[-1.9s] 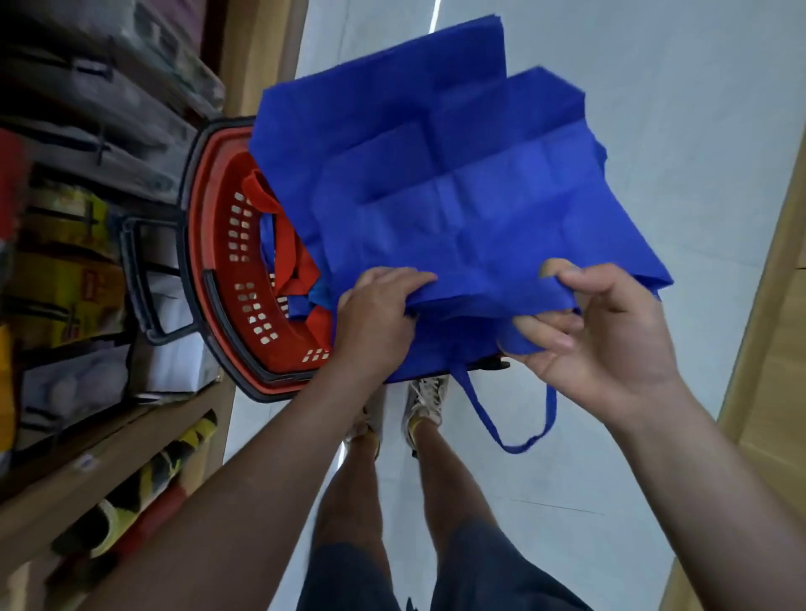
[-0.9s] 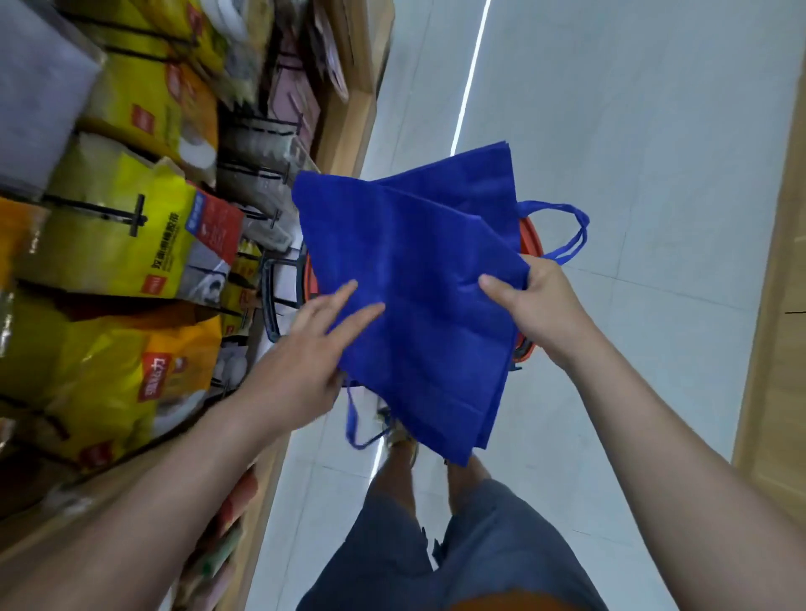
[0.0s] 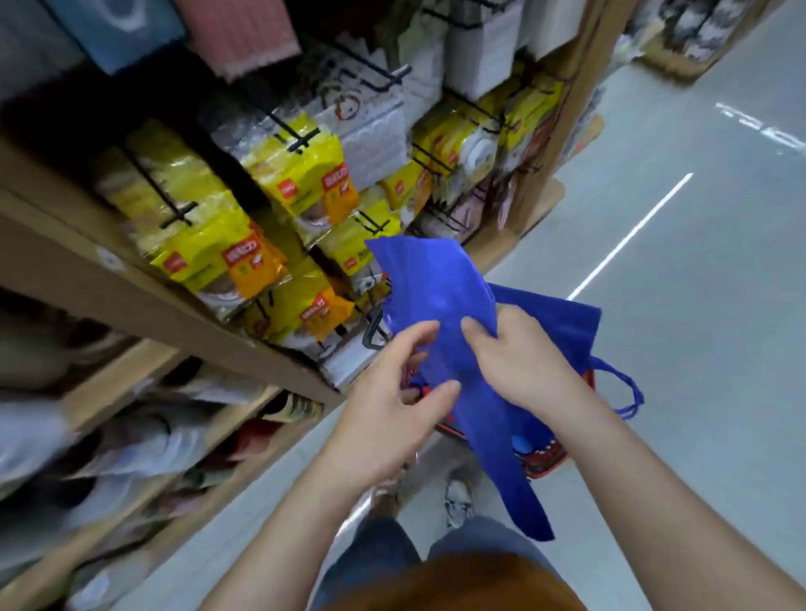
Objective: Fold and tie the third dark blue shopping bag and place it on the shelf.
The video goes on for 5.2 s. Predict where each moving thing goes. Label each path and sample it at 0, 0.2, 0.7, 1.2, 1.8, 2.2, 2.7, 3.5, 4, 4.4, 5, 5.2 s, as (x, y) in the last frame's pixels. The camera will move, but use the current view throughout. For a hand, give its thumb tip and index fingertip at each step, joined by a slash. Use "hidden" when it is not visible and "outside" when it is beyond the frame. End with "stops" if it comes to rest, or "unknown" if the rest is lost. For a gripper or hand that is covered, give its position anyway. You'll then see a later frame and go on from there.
dark blue shopping bag: (453, 328) (382, 418) outside hidden hidden hidden outside hidden hidden hidden hidden hidden
left hand: (462, 384)/(444, 324) (403, 444)/(339, 330) outside unknown
right hand: (466, 313)/(479, 343) (365, 368)/(339, 369) outside unknown

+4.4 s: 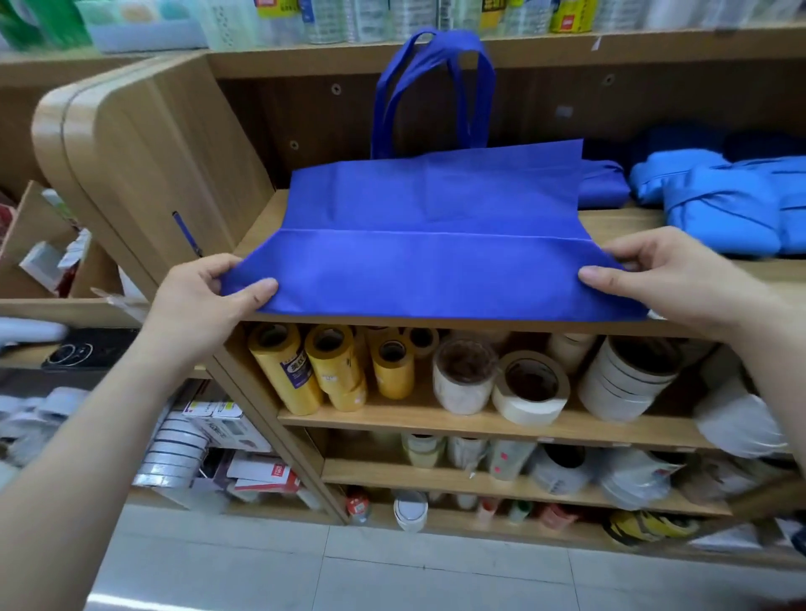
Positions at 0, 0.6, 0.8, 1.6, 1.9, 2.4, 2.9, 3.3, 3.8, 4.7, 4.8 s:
dark blue shopping bag: (435, 239) (434, 238) (438, 237) (440, 242) (439, 256) (439, 259) (435, 267) (440, 283) (466, 294) (393, 308) (388, 313)
left hand: (278, 280)/(271, 275) (290, 331)/(323, 273) (285, 299)/(310, 286) (315, 269)/(332, 253) (307, 324)/(326, 267) (288, 241)/(277, 260) (377, 263)/(377, 240) (373, 285)/(384, 256) (467, 262)/(458, 161) (317, 342)/(377, 278) (332, 356)/(378, 276)
right hand: (573, 273)/(561, 271) (551, 331)/(541, 279) (587, 323)/(564, 296) (558, 262)/(539, 239) (561, 337)/(539, 271) (588, 237)/(601, 225) (578, 247)/(604, 241) (557, 247)/(586, 232) (512, 191)/(509, 123) (439, 306)/(401, 272) (434, 330)/(400, 275)

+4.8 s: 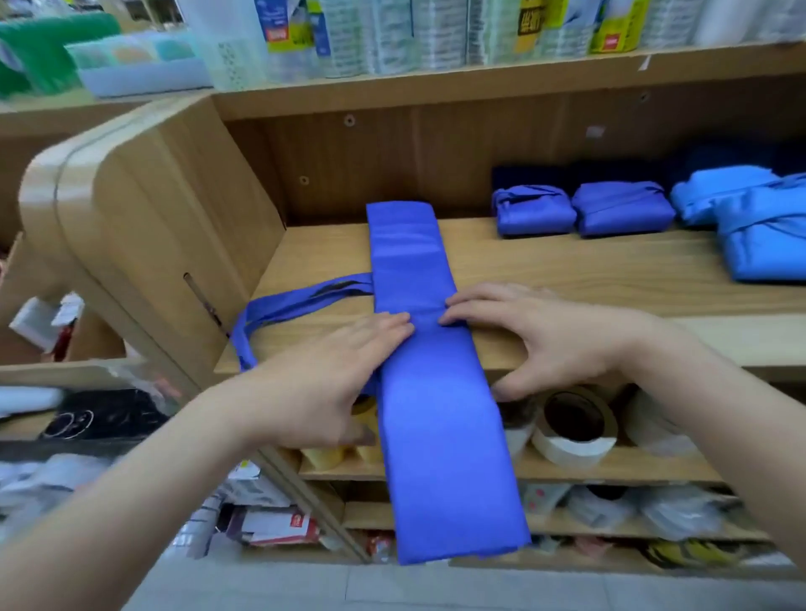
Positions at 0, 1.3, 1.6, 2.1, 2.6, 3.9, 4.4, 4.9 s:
dark blue shopping bag: (431, 372) (419, 300) (419, 296) (420, 275) (431, 275) (524, 287) (535, 276) (507, 255)
left hand: (372, 426)/(415, 328) (400, 348)/(423, 304) (388, 358)/(409, 319) (412, 258)/(381, 236) (442, 279)/(413, 259) (338, 259)/(357, 250) (392, 379)/(372, 350) (365, 197)/(434, 184)
right hand: (490, 393)/(439, 325) (397, 247)/(424, 215) (406, 253)/(422, 226) (442, 199)/(427, 229) (472, 226)/(452, 213) (503, 291)/(533, 259) (509, 281)/(537, 253) (504, 281)/(460, 200)

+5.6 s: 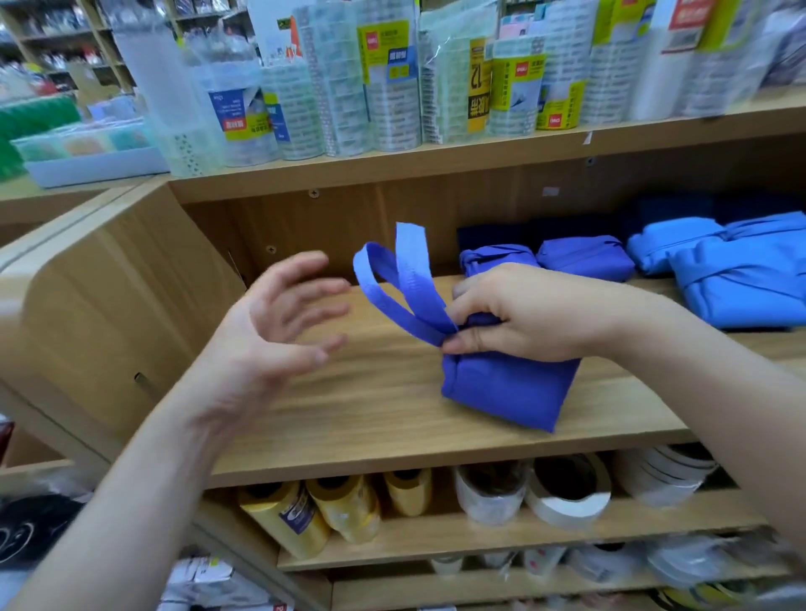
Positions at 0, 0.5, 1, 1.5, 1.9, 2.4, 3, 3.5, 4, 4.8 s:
dark blue shopping bag: (506, 375) (550, 404) (470, 312) (458, 342) (474, 349) (479, 347) (490, 305) (486, 296) (477, 296) (495, 354)
left hand: (331, 368)/(329, 253) (332, 274)/(333, 295) (289, 144)/(428, 193) (414, 315)/(413, 315) (423, 313)/(447, 301) (490, 391)/(439, 361) (453, 336)/(441, 344) (466, 332)/(471, 341) (456, 335)/(429, 277) (503, 339)/(494, 324)
right hand: (436, 347)/(469, 352) (487, 357)/(436, 331) (473, 328)/(402, 255) (483, 340)/(462, 314) (477, 331)/(492, 288) (485, 312)/(490, 283) (481, 299)/(507, 275) (528, 272)/(519, 263) (506, 266)/(509, 258) (500, 267)/(516, 321)

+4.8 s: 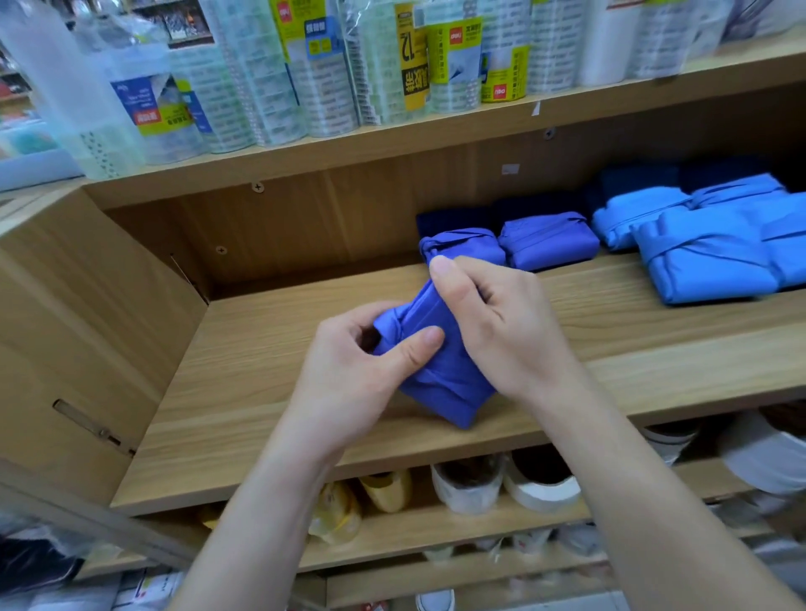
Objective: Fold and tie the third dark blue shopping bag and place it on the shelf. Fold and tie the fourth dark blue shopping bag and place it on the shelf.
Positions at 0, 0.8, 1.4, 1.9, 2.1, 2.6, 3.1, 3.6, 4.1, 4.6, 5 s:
dark blue shopping bag: (438, 353) (483, 333) (542, 348) (567, 288) (575, 276) (585, 269) stops
left hand: (446, 335)/(441, 318) (500, 362)/(466, 292) (507, 293)/(528, 288) (554, 253)/(543, 246) (570, 238)/(555, 237) (576, 225)/(562, 223) (610, 298)/(627, 293) (740, 576)/(770, 588) outside outside outside
right hand: (437, 258)/(462, 314) (493, 377)/(501, 271) (562, 360)/(537, 287) (679, 311)/(679, 269) (687, 298)/(708, 240) (701, 299)/(699, 263) outside/(800, 316) outside outside outside outside

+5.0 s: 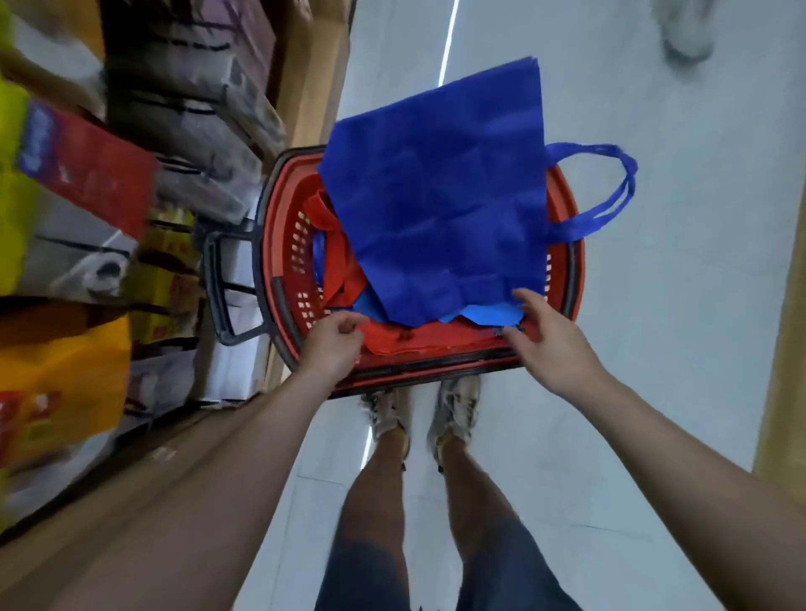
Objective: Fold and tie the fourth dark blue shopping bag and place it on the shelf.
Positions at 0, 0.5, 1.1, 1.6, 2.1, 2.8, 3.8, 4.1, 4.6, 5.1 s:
dark blue shopping bag: (438, 195) (438, 195) (428, 201) (462, 193) (558, 77) hidden hidden hidden hidden hidden
left hand: (355, 334)/(369, 321) (401, 307)/(400, 284) (393, 229)/(380, 243) (311, 237)/(292, 147) (499, 323)/(520, 1) unknown
right hand: (504, 327)/(513, 291) (445, 337)/(456, 279) (501, 225)/(505, 233) (698, 66)/(693, 87) unknown

